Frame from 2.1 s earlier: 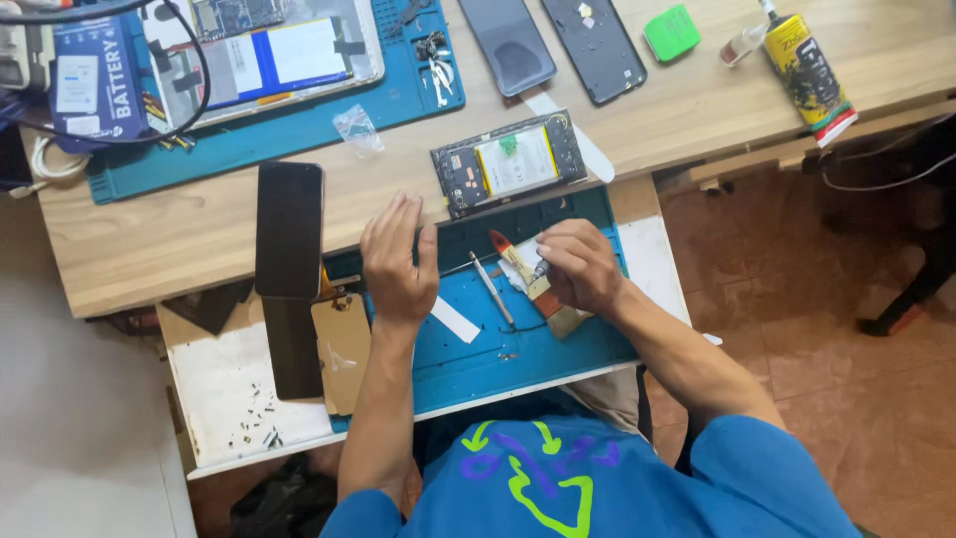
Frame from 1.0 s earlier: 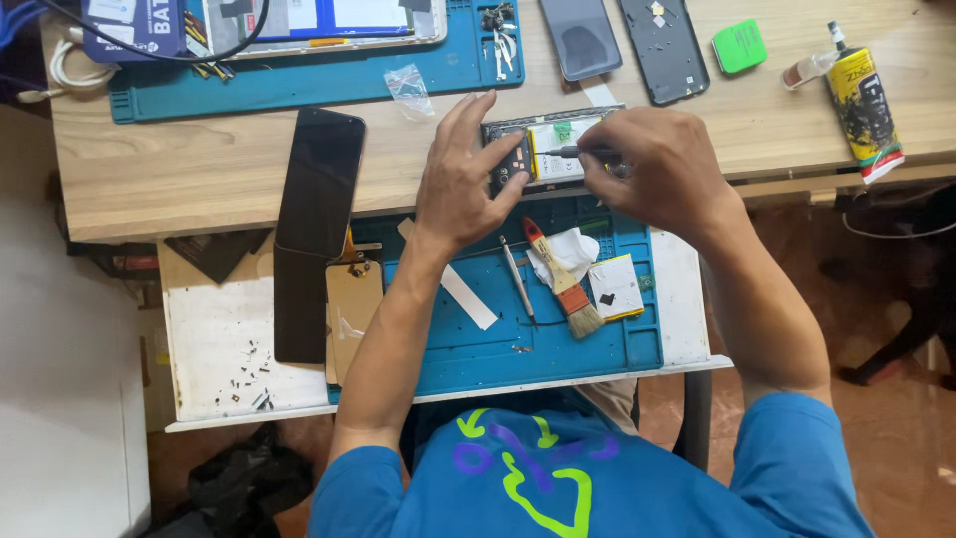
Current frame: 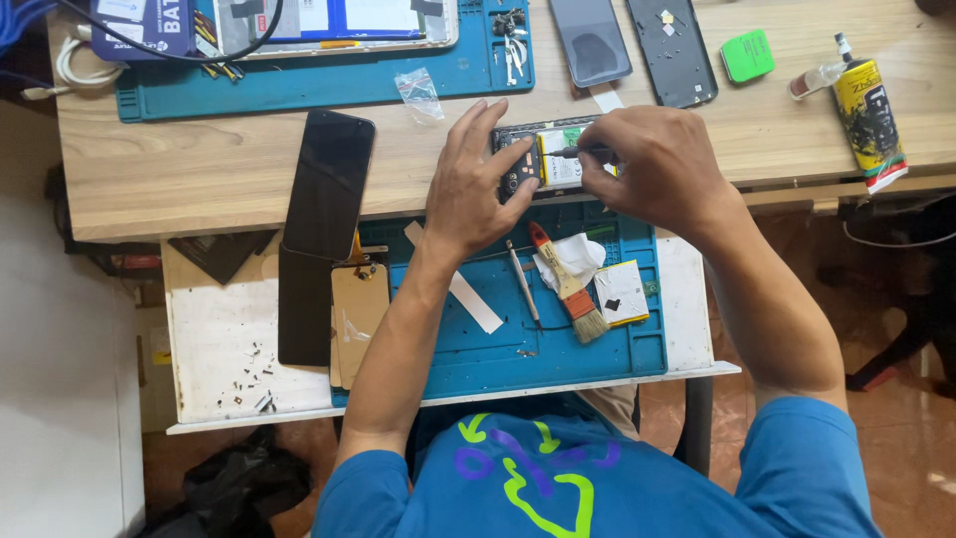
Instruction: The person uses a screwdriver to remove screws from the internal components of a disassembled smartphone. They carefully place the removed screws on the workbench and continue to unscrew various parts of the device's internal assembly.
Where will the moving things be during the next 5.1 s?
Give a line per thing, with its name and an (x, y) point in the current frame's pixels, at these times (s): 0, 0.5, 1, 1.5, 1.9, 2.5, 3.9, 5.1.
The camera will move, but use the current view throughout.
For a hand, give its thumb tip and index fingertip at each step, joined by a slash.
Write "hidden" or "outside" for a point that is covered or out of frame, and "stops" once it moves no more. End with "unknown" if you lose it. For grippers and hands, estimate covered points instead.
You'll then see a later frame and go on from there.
gray precision screwdriver with red cap: (589, 152) (583, 153) (570, 141) (574, 143) (570, 149) hidden hidden (743, 116)
opened smartphone with exposed battery: (562, 155) (562, 156) (563, 156) (564, 155) (563, 156) (562, 157) (566, 159) (582, 153)
right hand: (584, 153)/(589, 145) (579, 152)/(590, 152) (561, 138)/(587, 134) (571, 140)/(585, 141) (565, 142)/(588, 152) (552, 140)/(599, 144) (547, 140)/(574, 114) (731, 105)/(743, 99)

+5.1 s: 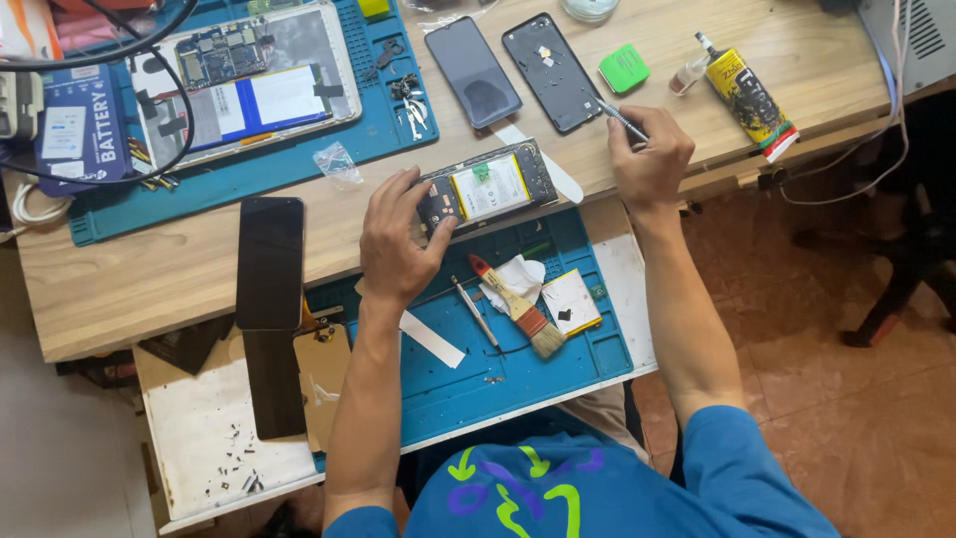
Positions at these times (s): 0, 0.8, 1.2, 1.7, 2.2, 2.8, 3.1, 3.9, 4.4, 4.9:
gray precision screwdriver with red cap: (624, 123) (546, 155) (466, 202) (462, 207) (463, 207) (460, 206) (459, 204) (452, 181) stops
opened smartphone with exposed battery: (484, 187) (470, 195) (460, 198) stops
left hand: (452, 217)/(431, 185) (414, 208)/(399, 178) (408, 207)/(400, 188) (401, 204)/(405, 197) (402, 211)/(401, 203) (403, 221)/(402, 215) (405, 224)/(404, 216) (407, 227)/(423, 217) (408, 228)/(422, 217) (404, 209)/(406, 193)
right hand: (612, 115)/(620, 109) (539, 156)/(544, 142) (455, 202)/(455, 191) (454, 211)/(453, 196) (456, 214)/(454, 196) (455, 213)/(454, 195) (456, 213)/(451, 195) (443, 190)/(452, 179) stops

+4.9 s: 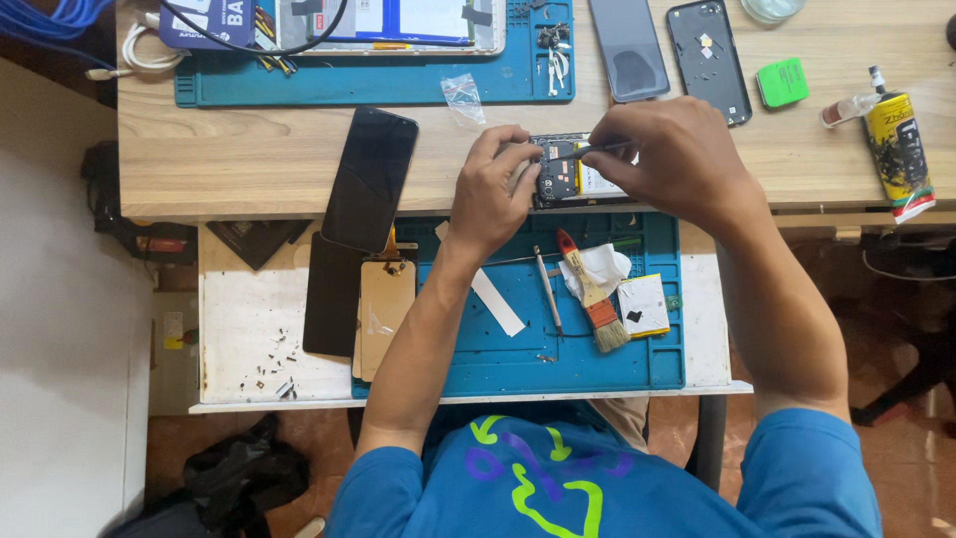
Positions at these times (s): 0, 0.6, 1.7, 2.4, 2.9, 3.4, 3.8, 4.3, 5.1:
gray precision screwdriver with red cap: (596, 149) (652, 166) (643, 162) (627, 165) (618, 173) (635, 171) (633, 149) (625, 137) (600, 138)
left hand: (533, 166)/(540, 150) (548, 154)/(545, 159) (545, 152)/(540, 160) (556, 162)/(534, 132) (544, 159)/(524, 132) (558, 166)/(537, 142) (557, 156)/(540, 137) (530, 179)/(543, 158) (535, 184)/(548, 164)
right hand: (589, 154)/(597, 149) (640, 170)/(639, 159) (630, 166)/(631, 155) (619, 170)/(620, 155) (612, 178)/(617, 163) (627, 178)/(647, 139) (624, 146)/(680, 112) (609, 140)/(679, 86) (582, 142)/(639, 89)

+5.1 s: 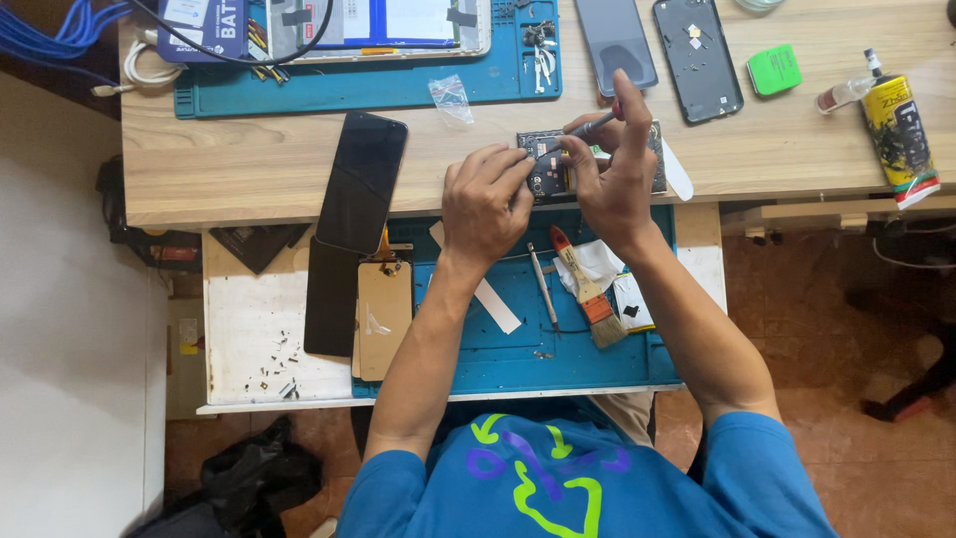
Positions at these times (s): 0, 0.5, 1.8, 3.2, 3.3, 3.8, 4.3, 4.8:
gray precision screwdriver with red cap: (581, 133) (547, 135) (558, 149) (555, 144) (553, 146) (630, 105) (732, 68) (748, 67)
right hand: (565, 138)/(616, 82) (528, 136)/(543, 96) (539, 150)/(558, 121) (543, 147)/(560, 112) (539, 150)/(551, 114) (600, 110)/(700, 62) (706, 89)/(729, 80) (738, 47)/(763, 39)

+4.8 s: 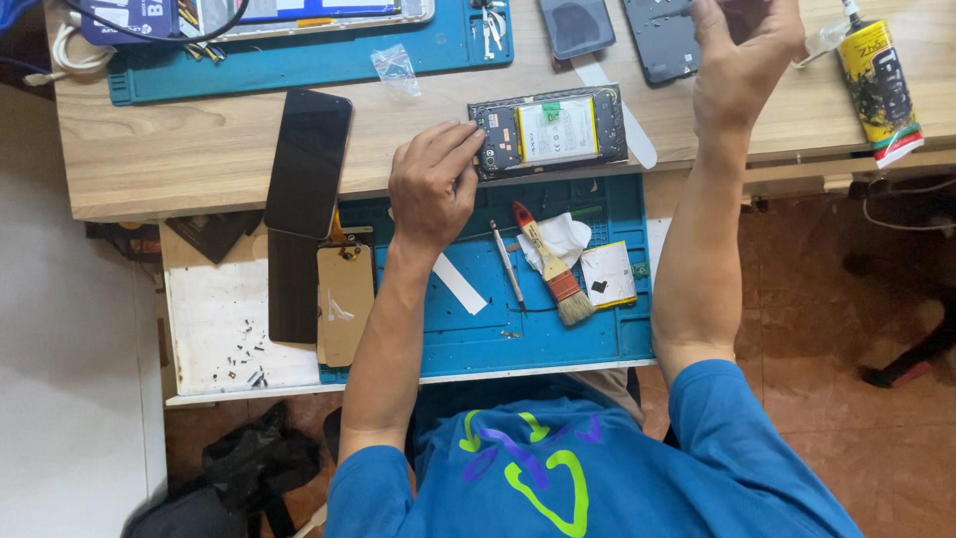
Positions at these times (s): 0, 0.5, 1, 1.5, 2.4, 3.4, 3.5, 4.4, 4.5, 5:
gray precision screwdriver with red cap: (699, 9) (696, 8) (698, 8) outside (597, 44) (576, 61) (573, 69) (547, 86) stops
left hand: (470, 157)/(482, 132) (469, 158)/(483, 132) (468, 158)/(482, 133) (459, 148)/(467, 117) (542, 89)/(544, 75) (479, 112)/(476, 91) (451, 111)/(465, 88) (470, 129)/(448, 80) stops
right hand: outside outside (684, 3)/outside outside (568, 49)/(591, 34) (556, 68)/(578, 50) (556, 73)/(578, 55) (529, 88)/(577, 32) (532, 87)/(578, 31) (525, 89)/(570, 31)

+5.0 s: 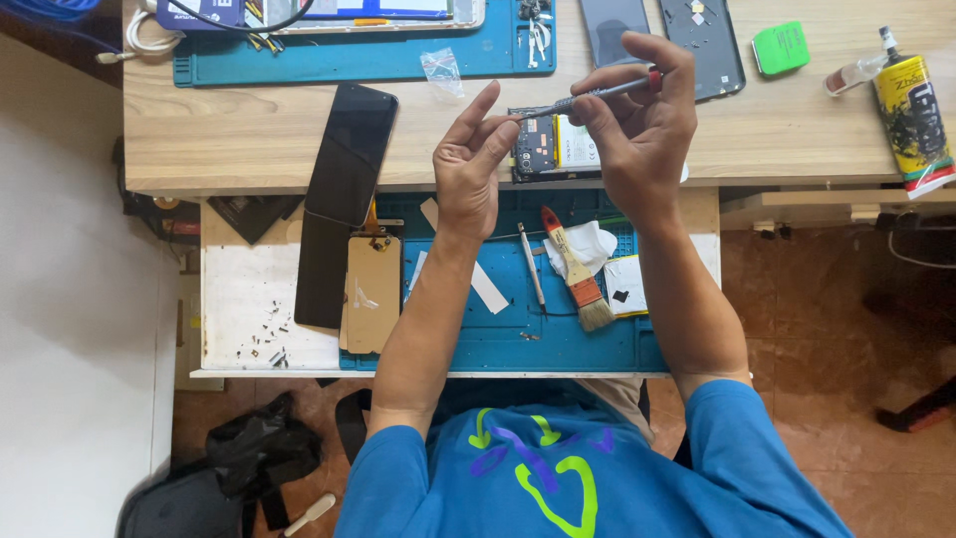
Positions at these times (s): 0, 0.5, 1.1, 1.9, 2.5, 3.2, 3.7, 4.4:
gray precision screwdriver with red cap: (595, 96) (593, 93) (587, 97) (592, 101) (586, 104) (593, 87) (560, 109) (550, 119)
left hand: (512, 131)/(493, 88) (510, 130)/(492, 88) (483, 118)/(491, 110) (507, 133)/(489, 88) (503, 132)/(488, 94) (454, 119)/(476, 96) (527, 175)/(519, 121) (528, 175)/(518, 121)
right hand: (574, 97)/(624, 46) (575, 91)/(625, 45) (571, 98)/(620, 52) (572, 108)/(620, 56) (564, 112)/(615, 42) (580, 87)/(645, 28) (547, 118)/(578, 55) (538, 132)/(558, 70)

